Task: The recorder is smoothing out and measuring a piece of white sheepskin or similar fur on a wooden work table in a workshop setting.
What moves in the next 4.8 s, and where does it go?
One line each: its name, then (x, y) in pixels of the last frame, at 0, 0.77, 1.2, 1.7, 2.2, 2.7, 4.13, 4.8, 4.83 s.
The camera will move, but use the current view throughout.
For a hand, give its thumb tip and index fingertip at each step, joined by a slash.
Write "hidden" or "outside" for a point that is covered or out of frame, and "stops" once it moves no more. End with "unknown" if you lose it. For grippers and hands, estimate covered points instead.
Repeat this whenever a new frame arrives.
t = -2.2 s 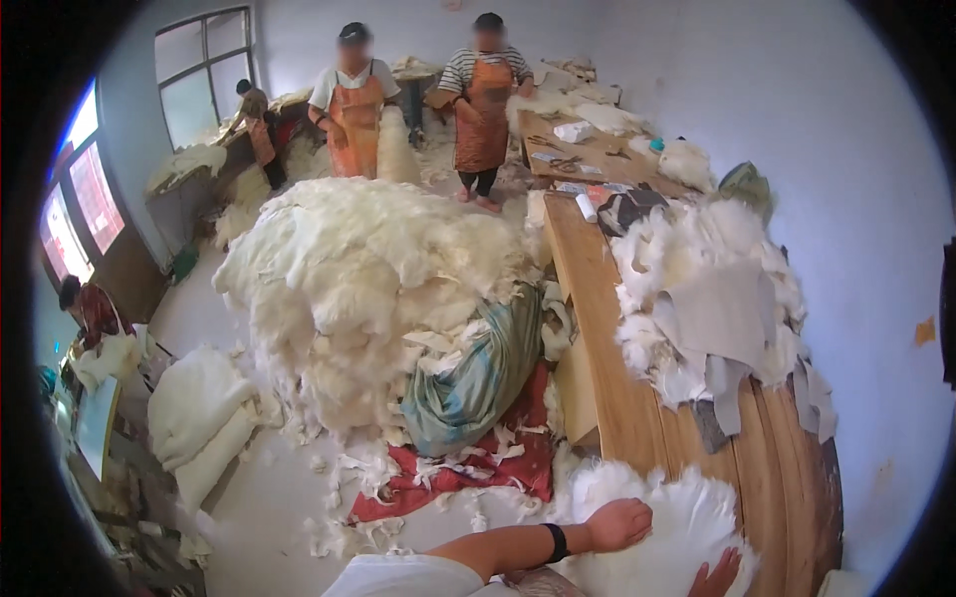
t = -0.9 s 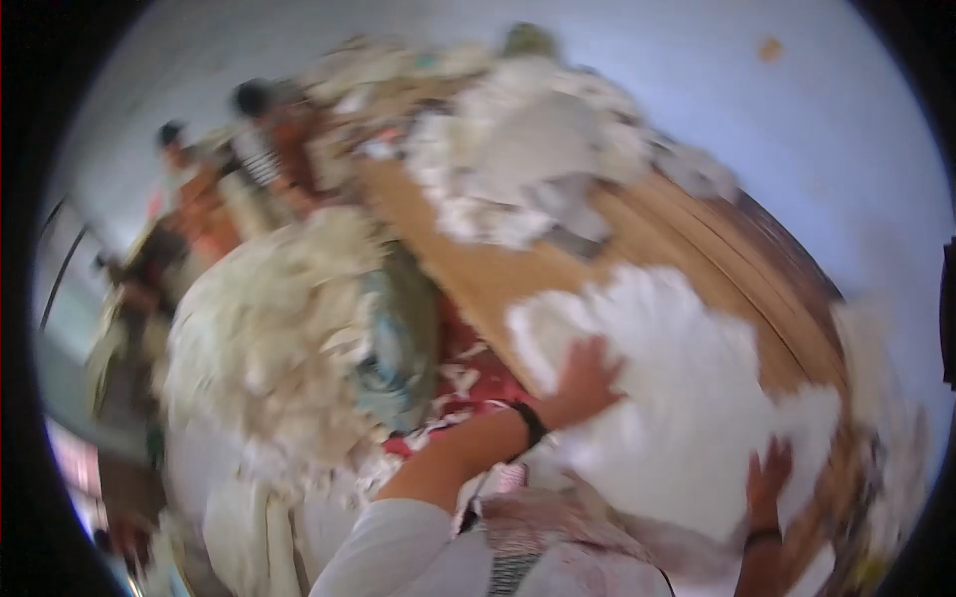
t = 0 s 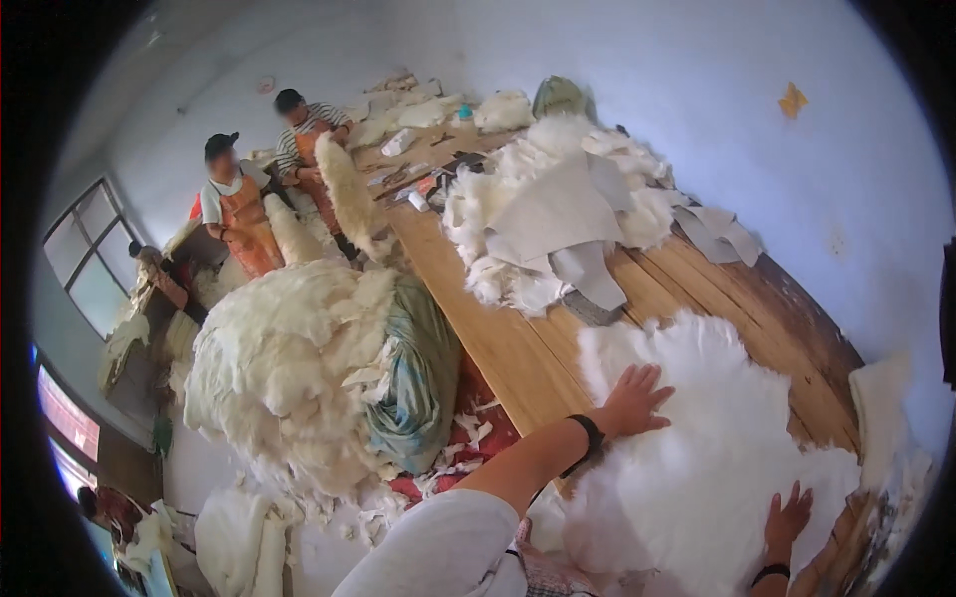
white sheepskin pelt: (702, 455) (702, 455) (702, 455) (702, 455) (702, 455) (702, 455) (702, 455) (751, 554) (751, 561)
grey stone block: (593, 309) (593, 309) (592, 308) (605, 289) (577, 284) stops
left hand: (667, 423)/(670, 387) (669, 414)/(675, 380) (607, 333)/(614, 311) (604, 314)/(601, 288) (665, 431)/(679, 403) (628, 436)/(649, 420) (575, 525)/(611, 513) (600, 470)/(634, 464) (608, 467)/(640, 465)
right hand: (778, 501)/(799, 484) (782, 489)/(803, 475) (780, 489)/(803, 474) (783, 493)/(804, 480) (782, 494)/(804, 479) (780, 490)/(802, 476) outside/(651, 588) outside outside

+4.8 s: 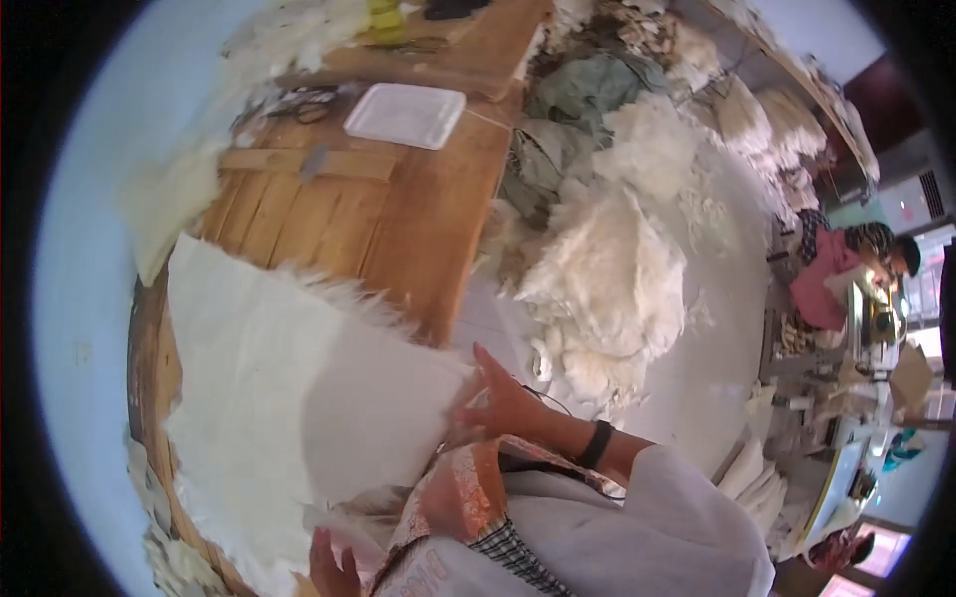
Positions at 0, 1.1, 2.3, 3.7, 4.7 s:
white sheepskin pelt: (291, 403) (254, 410) (249, 417) (310, 555) (310, 555)
left hand: (347, 555)/(323, 532) (315, 484)/(304, 463) (295, 465)/(288, 459) (399, 526)/(347, 524) (385, 523)/(345, 522)
right hand: (459, 415)/(465, 357) (429, 391)/(402, 367) (608, 385)/(603, 369) (319, 499)/(295, 498) (205, 417)/(184, 412)

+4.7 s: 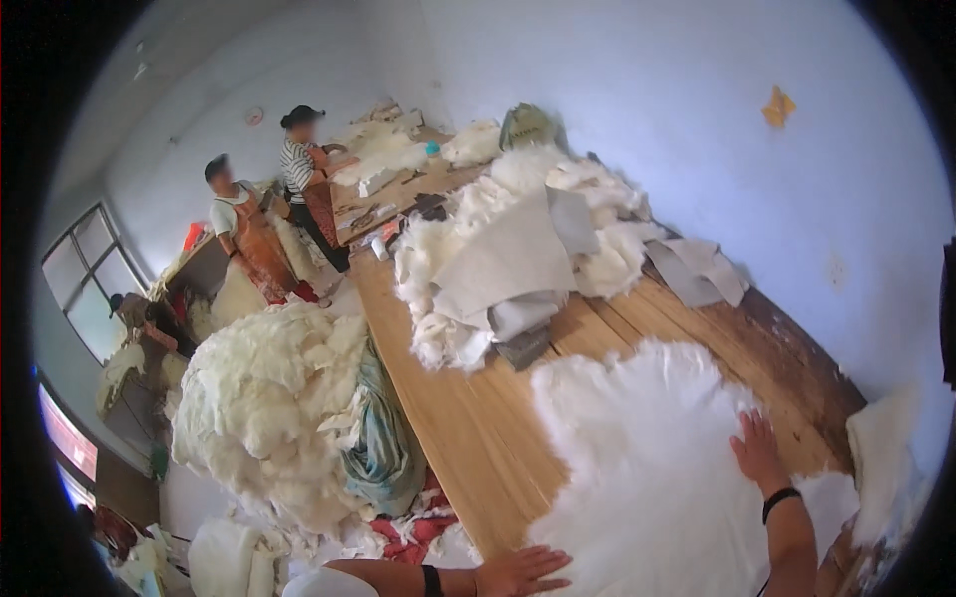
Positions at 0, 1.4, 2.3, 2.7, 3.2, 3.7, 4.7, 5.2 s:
large grey-beige pattern template: (511, 258) (509, 248) (700, 550) (708, 569) (693, 555) (710, 559) (704, 479) (704, 479)
left hand: outside/(573, 580) (533, 243)/(532, 245) outside outside outside (616, 456)/(623, 415) (624, 461)/(622, 416) (618, 462)/(615, 418)
right hand: (733, 443)/(749, 413) outside outside (798, 551)/(795, 543) (772, 594)/(786, 586) (784, 550)/(809, 542) (858, 468)/(868, 454) (807, 490)/(822, 474)

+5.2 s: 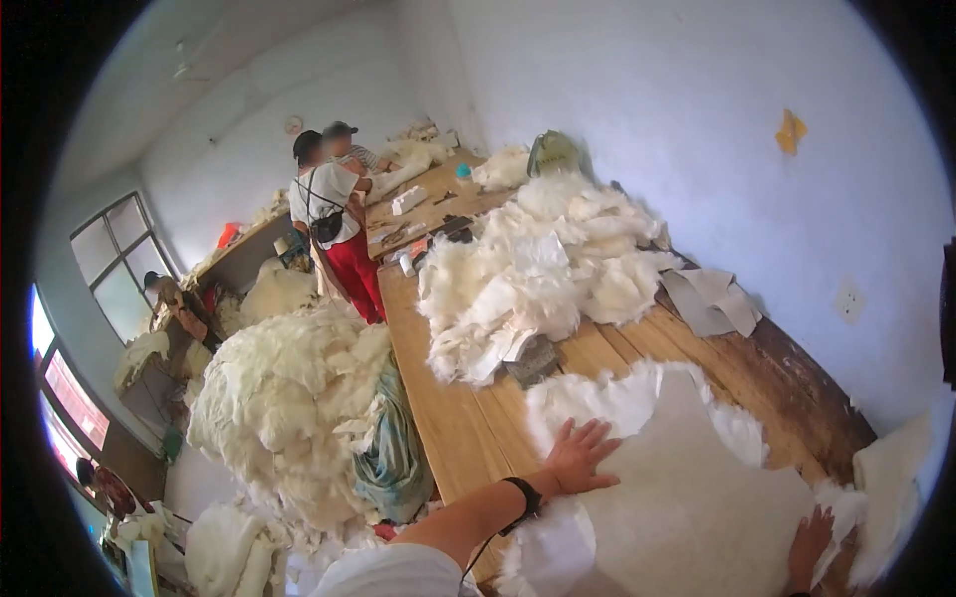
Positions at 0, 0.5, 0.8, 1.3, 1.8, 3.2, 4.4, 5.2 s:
large grey-beige pattern template: (695, 500) (695, 500) (695, 500) (695, 500) (695, 500) (695, 500) (695, 583) (672, 568)
left hand: (615, 481)/(616, 439) (618, 478)/(619, 438) (619, 479)/(619, 438) (618, 478)/(619, 438) (619, 478)/(619, 438) (614, 479)/(615, 438) (582, 397)/(584, 383) (564, 442)/(558, 432)
right hand: (808, 525)/(824, 508) (811, 525)/(824, 512) (810, 525)/(823, 512) (811, 524)/(824, 513) (811, 524)/(824, 512) (808, 523)/(821, 512) outside outside

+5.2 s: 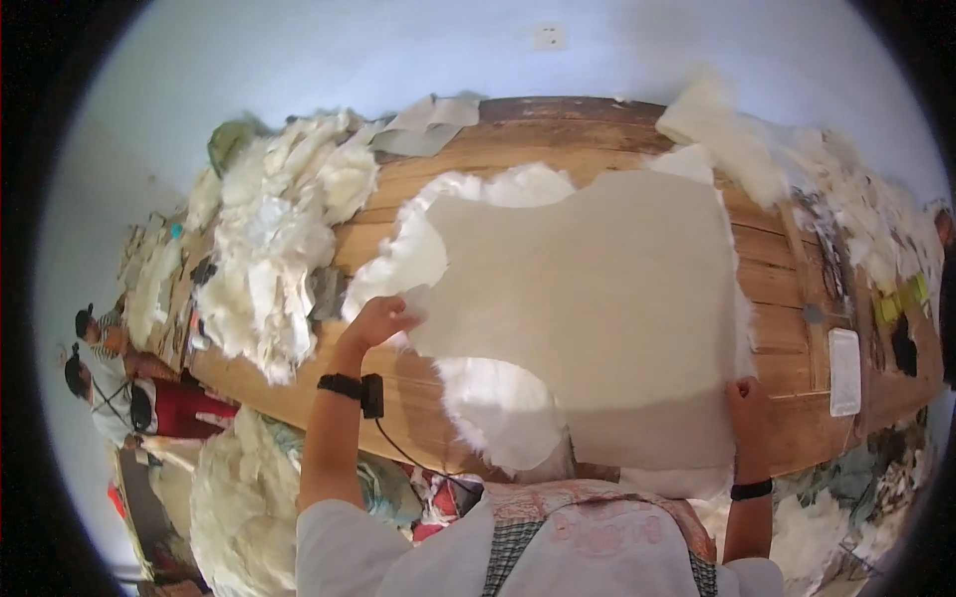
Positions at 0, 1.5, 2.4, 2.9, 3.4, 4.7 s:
large grey-beige pattern template: (590, 306) (597, 303) (593, 282) (613, 317) stops
left hand: (413, 319)/(403, 318) (421, 311)/(411, 325) (410, 301)/(395, 309) (409, 294)/(397, 296) (425, 299)/(411, 306) (496, 307)/(485, 268)
right hand: (732, 385)/(736, 389) (732, 395)/(735, 401) (758, 356)/(752, 361) (734, 405)/(730, 416) (729, 412)/(729, 418) (720, 483)/(723, 492)

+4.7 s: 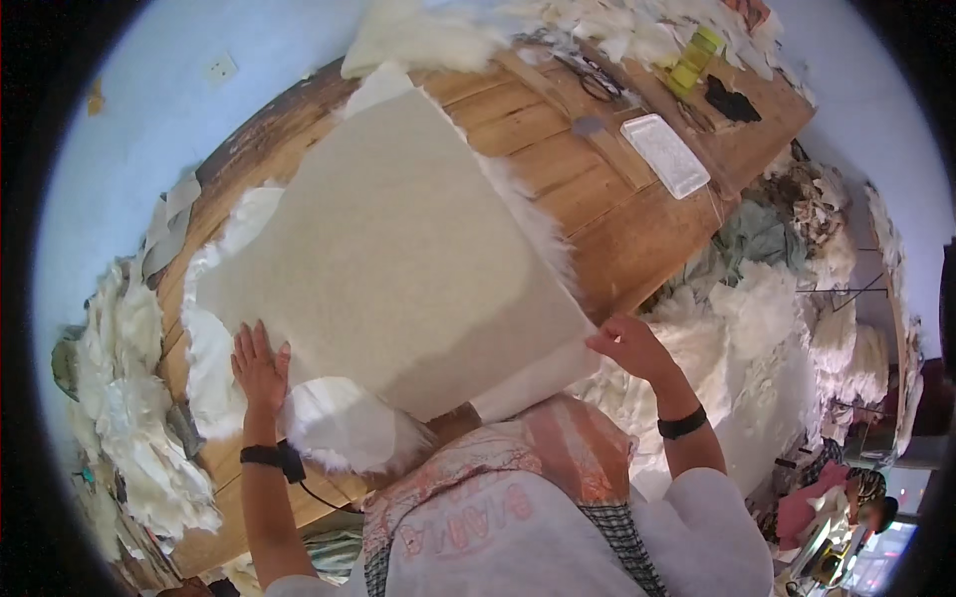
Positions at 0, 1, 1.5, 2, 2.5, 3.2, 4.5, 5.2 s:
large grey-beige pattern template: (396, 269) (367, 259) (385, 265) (385, 265) (385, 265) (385, 265) (379, 277) (365, 274)
grey stone block: (184, 428) (184, 428) (186, 424) (187, 430) (336, 259) (378, 252) (332, 248) (337, 251)
left hand: (283, 348)/(254, 324) (237, 372)/(220, 359) (198, 405)/(174, 421) (176, 413)/(167, 419) (354, 263)/(305, 221) (283, 238)/(263, 231) (355, 283)/(325, 228) (369, 276)/(329, 231)
right hand: (588, 341)/(604, 344) (489, 308)/(479, 263) (505, 306)/(493, 261) (484, 314)/(479, 269) (475, 312)/(475, 265) (525, 329)/(528, 288) (551, 357)/(567, 363) (505, 279)/(521, 279)

